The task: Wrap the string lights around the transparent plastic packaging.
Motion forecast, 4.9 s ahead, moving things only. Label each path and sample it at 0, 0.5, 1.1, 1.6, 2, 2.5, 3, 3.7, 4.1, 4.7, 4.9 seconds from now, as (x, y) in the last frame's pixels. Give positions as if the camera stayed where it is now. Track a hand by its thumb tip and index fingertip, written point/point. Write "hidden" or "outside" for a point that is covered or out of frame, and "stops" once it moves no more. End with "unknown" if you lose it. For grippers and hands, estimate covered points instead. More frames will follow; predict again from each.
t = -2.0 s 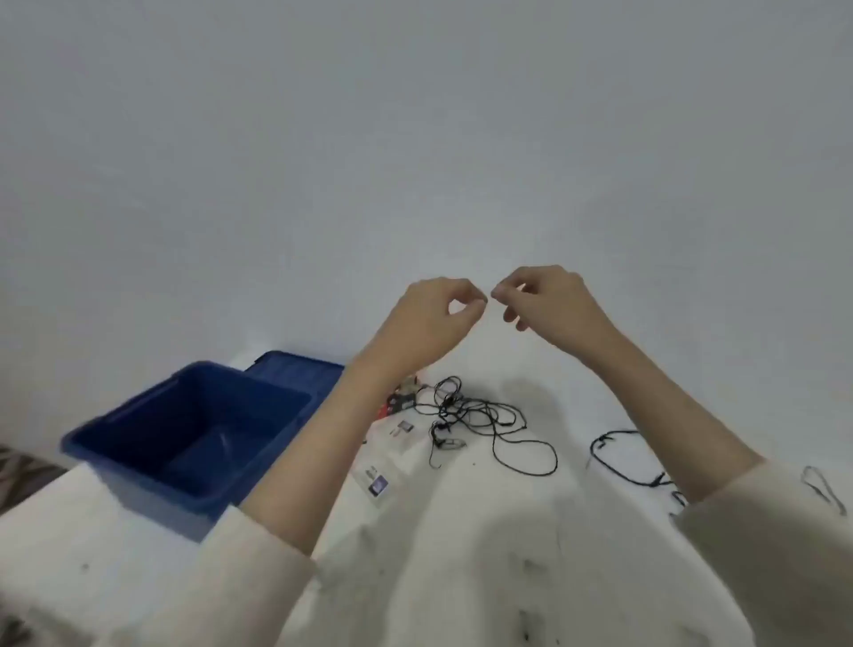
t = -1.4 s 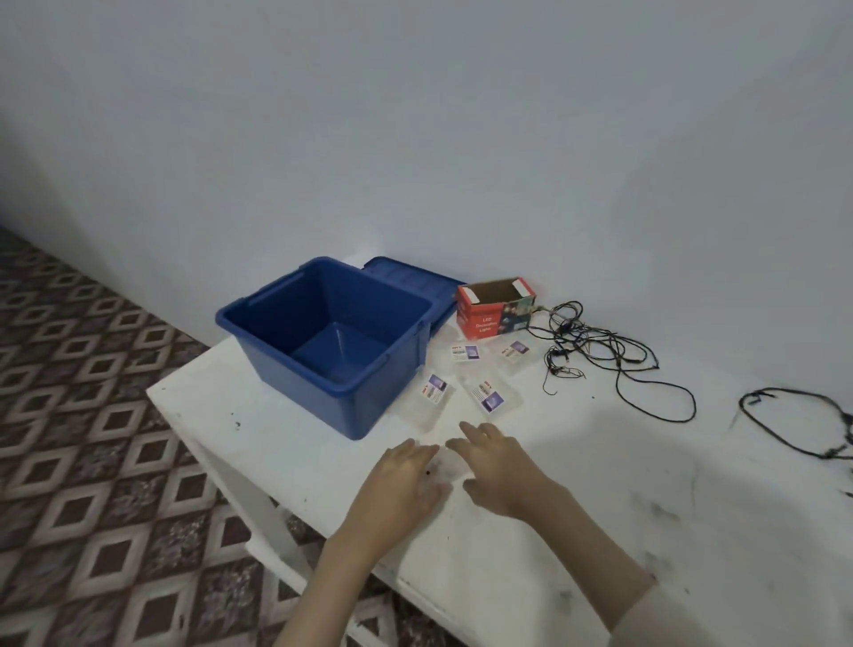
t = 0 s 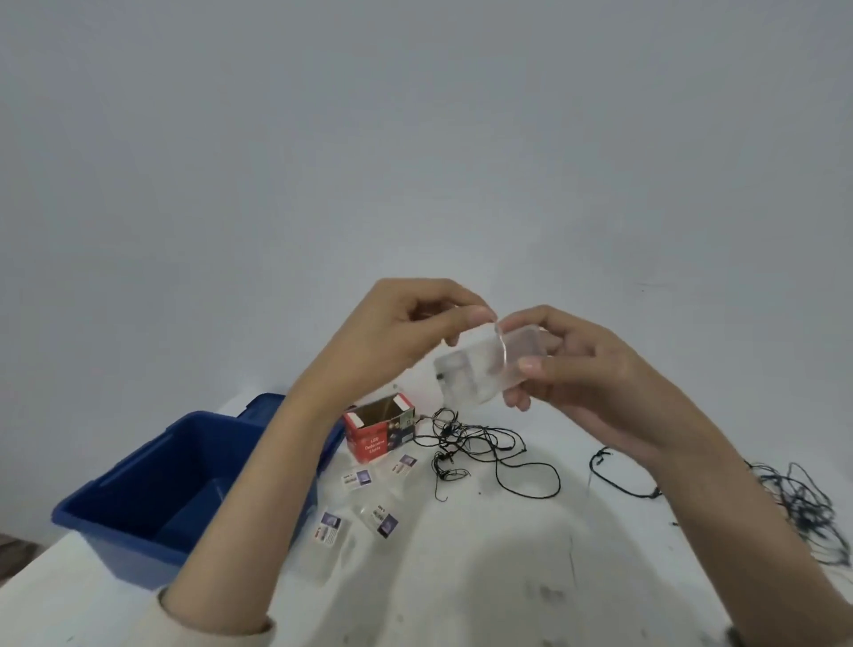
string light with clear battery box: (490, 367) (560, 295) (655, 324) (705, 299) (696, 301) (659, 346) (663, 331) (661, 358) (676, 390) (672, 444) (675, 415)
left hand: (483, 308)/(495, 319) (540, 356)/(553, 332) (618, 324)/(632, 327) (653, 342)/(695, 340) (670, 385)/(687, 387) (668, 291)/(666, 303) (647, 371)/(671, 380) (668, 374)/(672, 390) (665, 382)/(658, 388) (680, 414)/(693, 423) (652, 412)/(685, 414)
right hand: (511, 374)/(495, 334) (569, 313)/(589, 284) (655, 340)/(657, 309) (749, 332)/(728, 295) (711, 319)/(718, 297) (663, 362)/(672, 327) (704, 348)/(673, 333) (668, 366)/(676, 357) (666, 401)/(668, 382) (718, 453)/(681, 443) (734, 425)/(664, 412)

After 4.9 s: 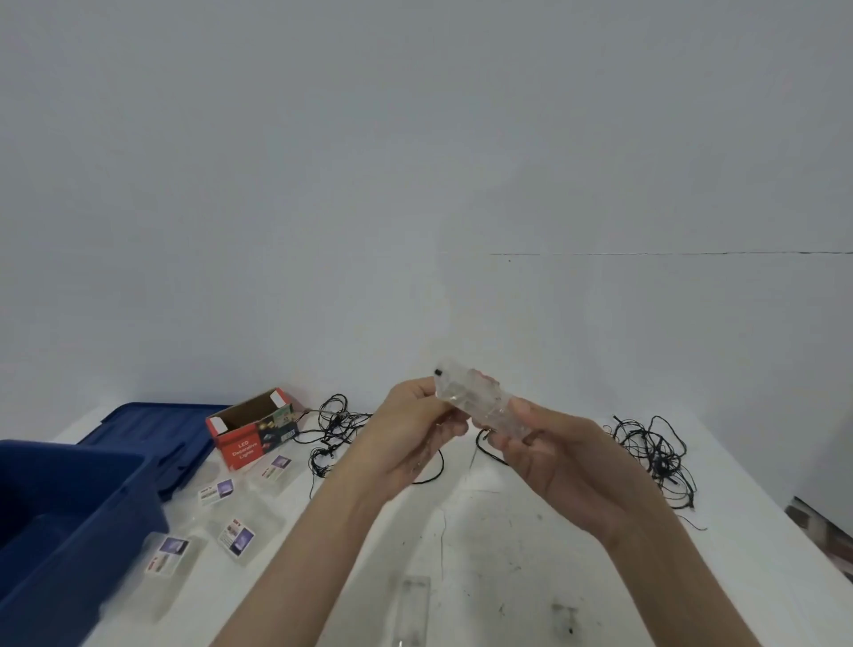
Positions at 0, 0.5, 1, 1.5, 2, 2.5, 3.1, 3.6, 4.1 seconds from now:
string light with clear battery box: (480, 399) (505, 404) (542, 450) (499, 477) (381, 486) (304, 485) (355, 461) (446, 467) (492, 492)
clear plastic case with purple label: (243, 532) (243, 532) (243, 532) (243, 532) (243, 532) (280, 526) (338, 516) (429, 507) (473, 516)
left hand: (473, 395)/(493, 396) (502, 435)/(497, 445) (519, 442)/(534, 439) (515, 477)/(510, 443) (394, 480)/(395, 451) (282, 540)/(244, 484) (357, 546)/(322, 464) (465, 533)/(413, 428) (517, 546)/(460, 426)
right hand: (512, 410)/(470, 396) (525, 409)/(527, 397) (531, 450)/(529, 432) (513, 502)/(502, 463) (377, 492)/(392, 472) (311, 484)/(325, 476) (361, 462)/(376, 454) (445, 475)/(469, 469) (493, 501)/(502, 484)

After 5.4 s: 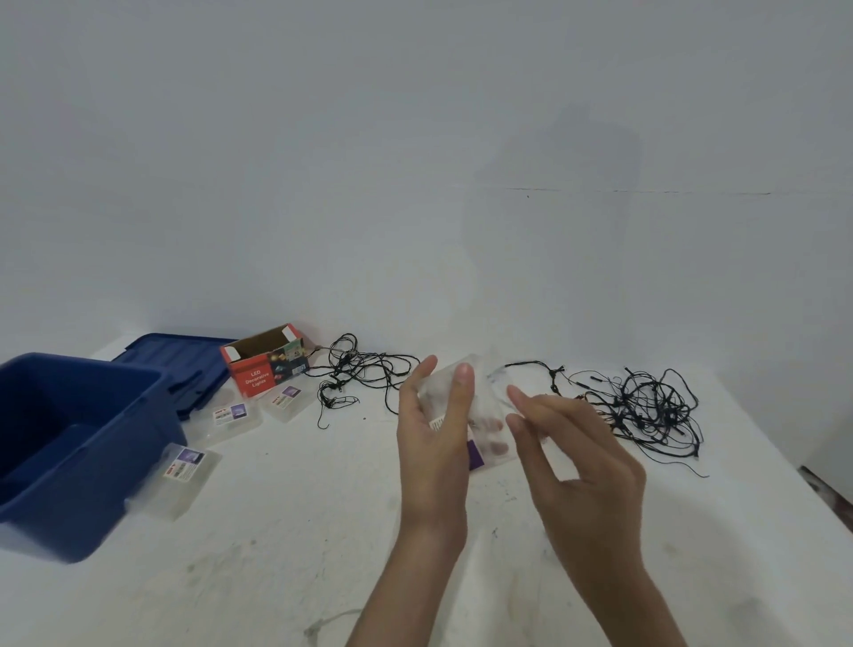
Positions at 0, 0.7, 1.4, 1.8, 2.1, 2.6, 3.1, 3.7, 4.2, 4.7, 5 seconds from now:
string light with clear battery box: (467, 407) (467, 411) (493, 417) (494, 410) (500, 425) (470, 431) (320, 426) (294, 440) (265, 455) stops
string light with clear battery box: (406, 541) (406, 541) (406, 541) (406, 541) (406, 541) (406, 541) (406, 541) (406, 541) (399, 525) (387, 417) (421, 335)
clear plastic case with purple label: (469, 416) (470, 418) (498, 418) (498, 412) (505, 427) (473, 433) (321, 425) (287, 431) (265, 453) stops
left hand: (478, 356)/(452, 349) (449, 366)/(455, 352) (521, 454)/(500, 352) (501, 447)/(483, 373) (504, 463)/(475, 383) (495, 474)/(492, 392) (331, 440)/(306, 392) (311, 449)/(286, 411) (383, 519)/(395, 502) (352, 365)/(369, 364) (405, 387)/(416, 349)
right hand: (516, 414)/(508, 388) (525, 485)/(488, 377) (503, 453)/(504, 370) (509, 455)/(523, 378) (518, 467)/(529, 405) (484, 461)/(488, 394) (376, 486)/(376, 427) (377, 504)/(395, 461) (383, 508)/(389, 497) (410, 417)/(395, 419) (442, 349)/(447, 344)

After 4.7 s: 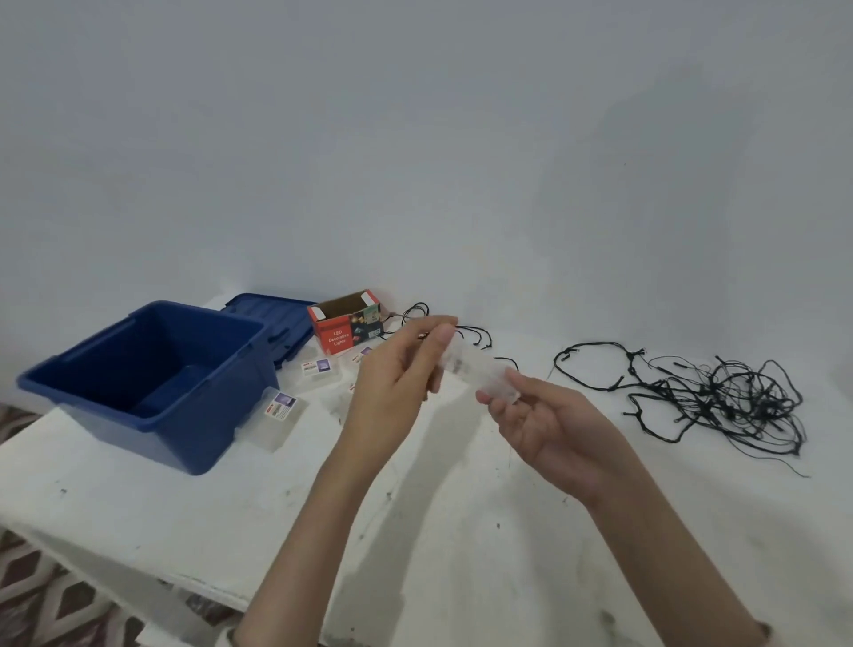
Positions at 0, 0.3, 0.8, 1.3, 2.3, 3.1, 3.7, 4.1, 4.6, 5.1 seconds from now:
string light with clear battery box: (480, 372) (521, 294) (543, 331) (571, 260) (579, 315) (654, 278) (622, 348) (616, 358) (641, 290) (622, 319)
left hand: (454, 318)/(466, 321) (500, 344)/(511, 310) (512, 294)/(536, 299) (536, 321)/(566, 322) (549, 306)/(573, 297) (587, 370)/(616, 374) (648, 276)/(639, 294) (626, 298)/(631, 307) (607, 365)/(631, 363) (608, 341)/(604, 354)
right hand: (504, 372)/(485, 376) (550, 305)/(550, 303) (564, 322)/(547, 302) (611, 282)/(597, 260) (596, 317)/(592, 299) (698, 291)/(707, 267) (650, 357)/(656, 320) (663, 369)/(656, 320) (692, 301)/(680, 279) (643, 326)/(659, 294)

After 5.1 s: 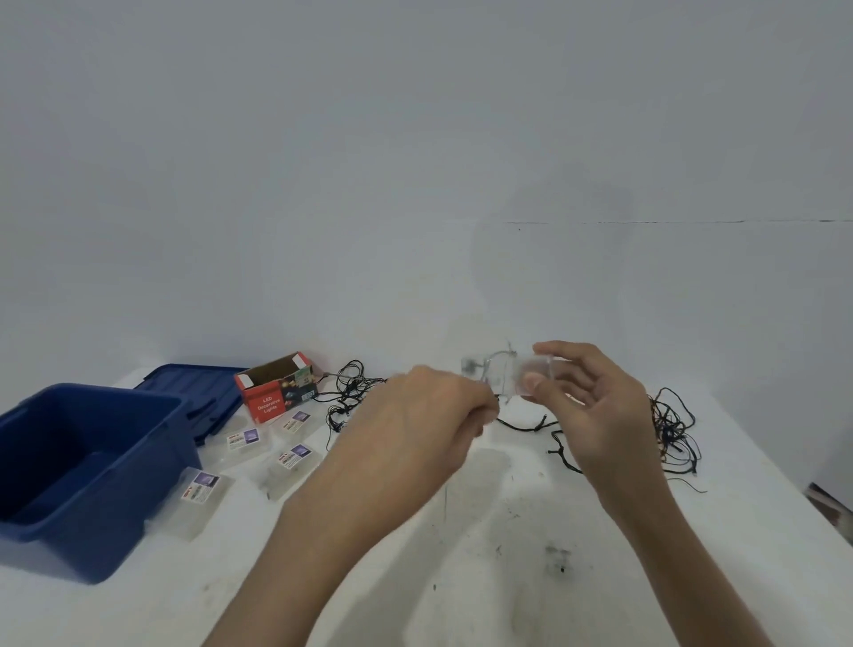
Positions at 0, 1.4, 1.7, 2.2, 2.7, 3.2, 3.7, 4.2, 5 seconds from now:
string light with clear battery box: (508, 372) (504, 361) (503, 380) (459, 426) (358, 401) (250, 351) (236, 345) (242, 338) (246, 381)
left hand: (491, 395)/(494, 406) (487, 419)/(498, 440) (472, 396)/(465, 415) (460, 389)/(454, 395) (360, 402)/(346, 348) (232, 355)/(249, 346) (226, 358)/(229, 349) (227, 356)/(237, 356) (258, 361)/(256, 359)
right hand: (526, 377)/(531, 349) (530, 366)/(532, 341) (512, 385)/(516, 357) (486, 427)/(472, 396) (373, 396)/(344, 391) (263, 358)/(255, 354) (256, 351)/(262, 344) (256, 342)/(265, 327) (259, 380)/(261, 361)

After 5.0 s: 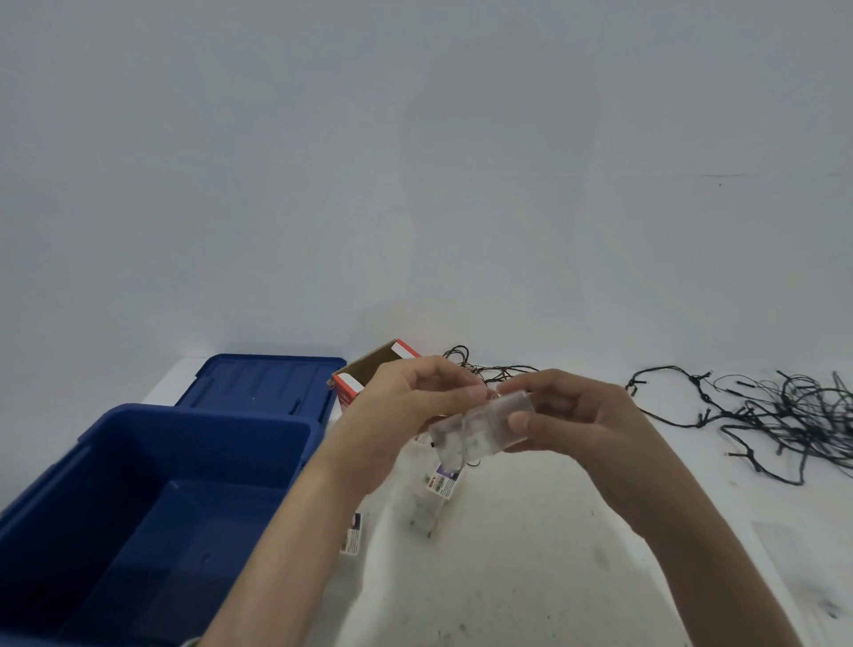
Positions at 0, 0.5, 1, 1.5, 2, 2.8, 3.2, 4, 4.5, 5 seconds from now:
string light with clear battery box: (482, 428) (482, 430) (481, 384) (466, 416) (450, 443) (485, 406) (544, 379) (569, 392) (548, 403) (514, 402)
clear plastic case with purple label: (362, 460) (362, 460) (362, 460) (362, 460) (384, 447) (428, 422) (499, 400) (513, 407) (513, 413) (508, 418)
left hand: (489, 396)/(490, 394) (487, 406)/(500, 399) (494, 389)/(512, 389) (475, 419)/(488, 406) (429, 420)/(427, 423) (430, 435)/(425, 375) (518, 426)/(445, 326) (513, 372)/(523, 335) (510, 352)/(521, 349) (494, 360)/(507, 340)
right hand: (509, 428)/(497, 396) (510, 434)/(490, 404) (516, 398)/(497, 378) (475, 418)/(469, 384) (454, 443)/(442, 450) (492, 413)/(476, 407) (550, 390)/(519, 375) (579, 396)/(572, 389) (554, 411)/(547, 403) (537, 414)/(531, 417)

